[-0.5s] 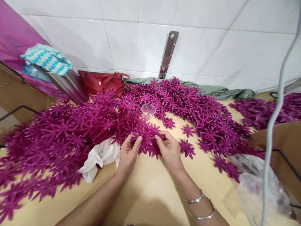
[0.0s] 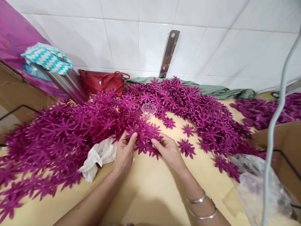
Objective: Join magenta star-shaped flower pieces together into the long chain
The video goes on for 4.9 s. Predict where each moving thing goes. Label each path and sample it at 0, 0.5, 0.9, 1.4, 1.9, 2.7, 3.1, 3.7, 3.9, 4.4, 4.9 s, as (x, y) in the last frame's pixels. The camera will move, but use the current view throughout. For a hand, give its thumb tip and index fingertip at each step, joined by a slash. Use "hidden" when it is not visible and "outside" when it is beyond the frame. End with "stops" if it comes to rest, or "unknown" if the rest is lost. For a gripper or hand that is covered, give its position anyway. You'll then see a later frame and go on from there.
bunch of magenta star-shaped flower pieces: (146, 137) (148, 137) (146, 135) (150, 138) (149, 138) (149, 138) (150, 138) (148, 139) (148, 138) (150, 142) (152, 139)
left hand: (137, 132)/(137, 130) (138, 134)/(138, 133) (140, 135)/(139, 135) (143, 137)/(143, 137) (137, 134)/(141, 134) (143, 136)/(142, 132) (140, 135)/(138, 127) (144, 137)/(142, 129) (142, 137)/(142, 129) (148, 142)/(148, 137) (143, 138)/(145, 132)
right hand: (151, 139)/(150, 140) (157, 134)/(153, 138) (152, 139)/(156, 149) (158, 135)/(157, 129) (158, 135)/(161, 135) (156, 135)/(162, 147) (160, 133)/(158, 137) (150, 140)/(150, 134) (153, 138)/(155, 139) (147, 144)/(153, 146) (153, 139)/(157, 133)

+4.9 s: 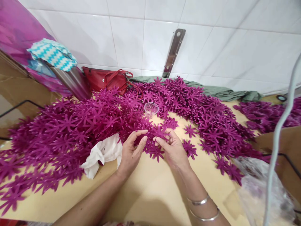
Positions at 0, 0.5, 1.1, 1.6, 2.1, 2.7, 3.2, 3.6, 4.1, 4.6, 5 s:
left hand: (145, 137)/(147, 131) (148, 140)/(149, 138) (152, 143)/(153, 142) (144, 135)/(144, 130) (152, 143)/(154, 141) (146, 138)/(145, 127) (148, 137)/(145, 135) (151, 140)/(151, 140) (149, 138)/(146, 143) (151, 139)/(150, 140) (155, 142)/(152, 141)
right hand: (156, 138)/(159, 133) (153, 138)/(153, 143) (153, 140)/(155, 144) (161, 133)/(160, 135) (154, 139)/(158, 146) (165, 131)/(165, 137) (158, 137)/(158, 130) (155, 137)/(154, 142) (170, 130)/(165, 138) (153, 139)/(153, 136) (155, 138)/(156, 141)

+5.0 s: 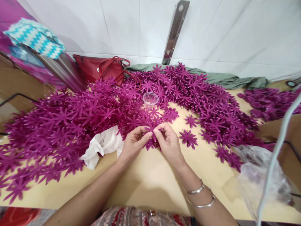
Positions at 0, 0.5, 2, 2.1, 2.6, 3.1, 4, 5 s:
left hand: (154, 132)/(151, 132) (152, 132)/(148, 136) (155, 134)/(153, 137) (154, 133)/(152, 137) (154, 134)/(149, 130) (154, 132)/(151, 131) (139, 125)/(138, 124) (148, 129)/(147, 133)
right hand: (154, 129)/(155, 132) (153, 129)/(154, 134) (162, 124)/(162, 135) (161, 124)/(163, 136) (157, 126)/(153, 132) (158, 126)/(154, 130) (169, 120)/(168, 124) (160, 125)/(160, 127)

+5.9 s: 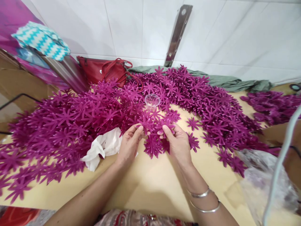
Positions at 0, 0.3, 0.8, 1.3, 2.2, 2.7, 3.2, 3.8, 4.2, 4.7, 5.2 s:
bunch of magenta star-shaped flower pieces: (153, 131) (154, 131) (153, 133) (152, 135) (138, 127) (136, 127) (136, 127) hidden hidden hidden hidden
small stack of magenta flower pieces: (192, 142) (192, 142) (192, 142) (189, 138) (185, 134) (162, 127) (158, 133) (174, 139) (180, 141) (176, 146) (163, 144)
left hand: (144, 126)/(145, 127) (146, 127)/(145, 127) (143, 127)/(139, 127) (140, 127)/(135, 133) (160, 143)/(158, 131) (159, 139)/(157, 123) (157, 141)/(157, 124) (164, 145)/(170, 139) (153, 132)/(155, 129) (148, 129)/(147, 122) (138, 115)/(134, 106)
right hand: (163, 125)/(163, 129) (165, 124)/(162, 128) (171, 123)/(172, 134) (175, 122)/(175, 122) (181, 131)/(187, 132) (165, 127)/(167, 125) (154, 131)/(157, 123) (180, 120)/(172, 130) (180, 119)/(177, 131) (174, 122)/(172, 120) (170, 122)/(164, 130)

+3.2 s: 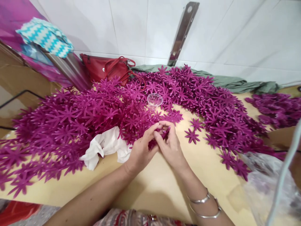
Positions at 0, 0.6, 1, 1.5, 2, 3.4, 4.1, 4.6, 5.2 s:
small stack of magenta flower pieces: (161, 133) (174, 135) (179, 136) (177, 139) (167, 138) (159, 132) (156, 128) stops
left hand: (159, 141)/(159, 124) (166, 145)/(172, 139) (155, 132)/(157, 128) (150, 128)/(149, 122) (140, 114)/(136, 105) (159, 137)/(162, 125) (155, 129)/(153, 127) (153, 127)/(151, 122) (154, 129)/(150, 122)
right hand: (156, 131)/(159, 123) (182, 120)/(174, 130) (183, 120)/(179, 132) (177, 122)/(174, 120) (172, 123)/(166, 130) (164, 128)/(157, 131) (157, 130)/(160, 123) (161, 131)/(158, 131) (156, 131)/(158, 127)

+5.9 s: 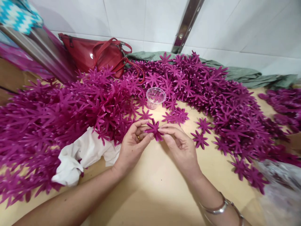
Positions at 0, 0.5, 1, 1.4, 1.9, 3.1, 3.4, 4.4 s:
magenta star-shaped flower piece: hidden hidden hidden (160, 132) (179, 122) (179, 130) (176, 126) (172, 122)
left hand: (154, 134)/(148, 123) (156, 136)/(152, 125) (157, 135)/(153, 131) (151, 131)/(147, 132) (145, 129)/(144, 128) stops
right hand: (164, 134)/(158, 132) (161, 134)/(159, 134) (161, 134)/(161, 137) (164, 131)/(165, 134) (190, 119)/(183, 118) (183, 123)/(179, 130) (174, 124)/(174, 124) (173, 125)/(172, 126)

